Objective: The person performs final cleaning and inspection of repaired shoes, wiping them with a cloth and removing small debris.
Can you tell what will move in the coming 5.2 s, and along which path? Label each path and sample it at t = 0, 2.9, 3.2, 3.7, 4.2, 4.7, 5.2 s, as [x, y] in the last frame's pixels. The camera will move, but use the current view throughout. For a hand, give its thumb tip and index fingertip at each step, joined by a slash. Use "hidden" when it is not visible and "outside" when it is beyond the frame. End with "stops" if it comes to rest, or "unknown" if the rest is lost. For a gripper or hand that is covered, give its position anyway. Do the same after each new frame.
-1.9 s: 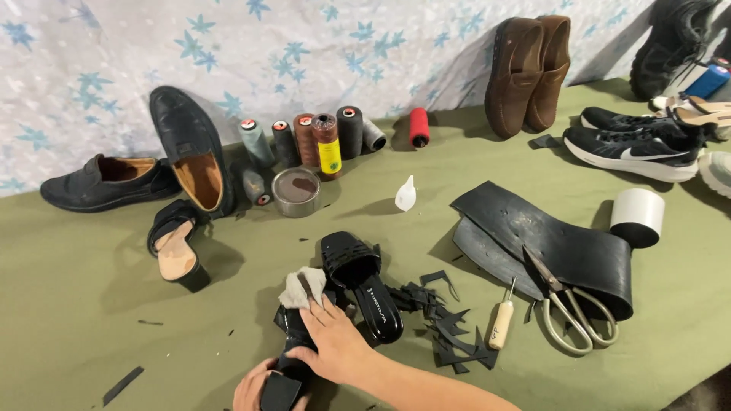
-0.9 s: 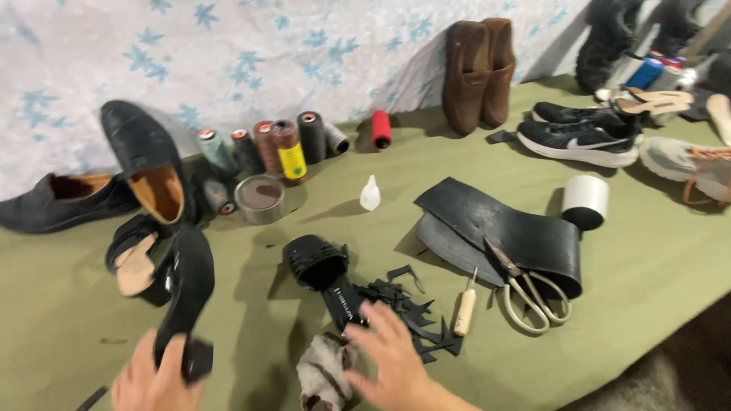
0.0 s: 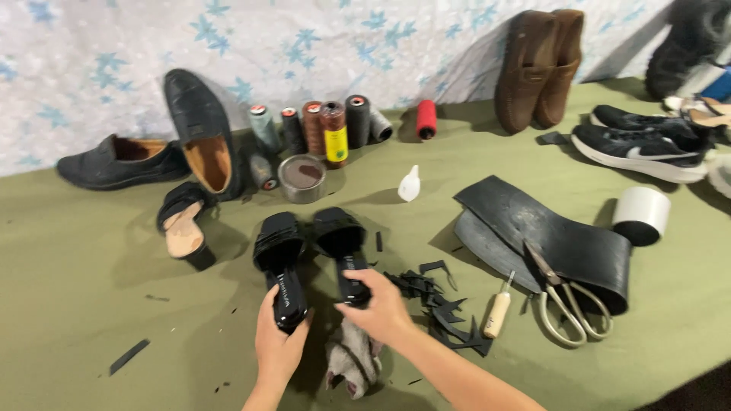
glossy black slide sandal: [282, 268] [284, 268] [280, 255] [280, 255] [280, 255] [277, 253] [373, 67]
glossy black slide sandal: [345, 253] [327, 249] [327, 249] [327, 249] [327, 249] [322, 235] [401, 2]
pair of brown lace-up shoes: hidden [451, 325] [342, 364] [308, 382] [312, 373] [306, 359] [333, 339]
left hand: [309, 312]/[278, 287] [299, 325]/[279, 299] [285, 329]/[275, 308] [225, 327]/[239, 314] [234, 320]/[245, 311] [238, 320]/[247, 313] [237, 323]/[244, 317]
right hand: [341, 308]/[346, 277] [520, 315]/[513, 313] [405, 359]/[397, 354] [351, 358]/[336, 334] [308, 216]/[305, 238] [314, 201]/[303, 217] [410, 6]/[392, 2]

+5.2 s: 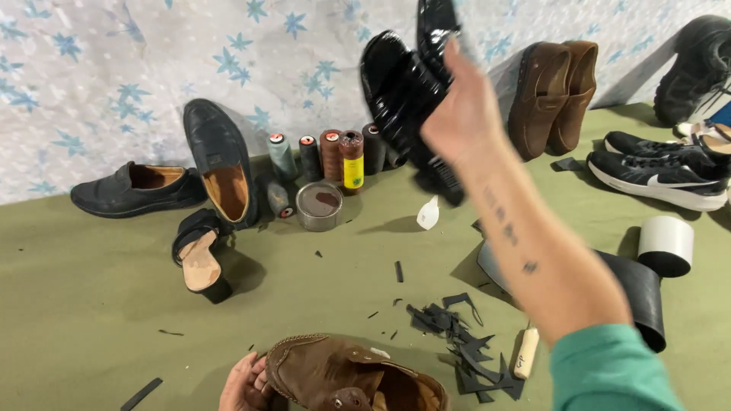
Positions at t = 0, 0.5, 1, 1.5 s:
glossy black slide sandal: [405, 108] [461, 111] [492, 129] [463, 175]
glossy black slide sandal: [439, 46] [493, 54] [538, 78] [504, 145]
pair of brown lace-up shoes: [348, 379] [352, 376] [345, 376] [330, 381]
left hand: [248, 362]/[255, 356] [248, 362]/[254, 355] [243, 368]/[251, 360] [240, 379]/[250, 370]
right hand: [440, 45]/[419, 40] [500, 45]/[485, 48] [523, 76]/[521, 81] [487, 125]/[486, 144]

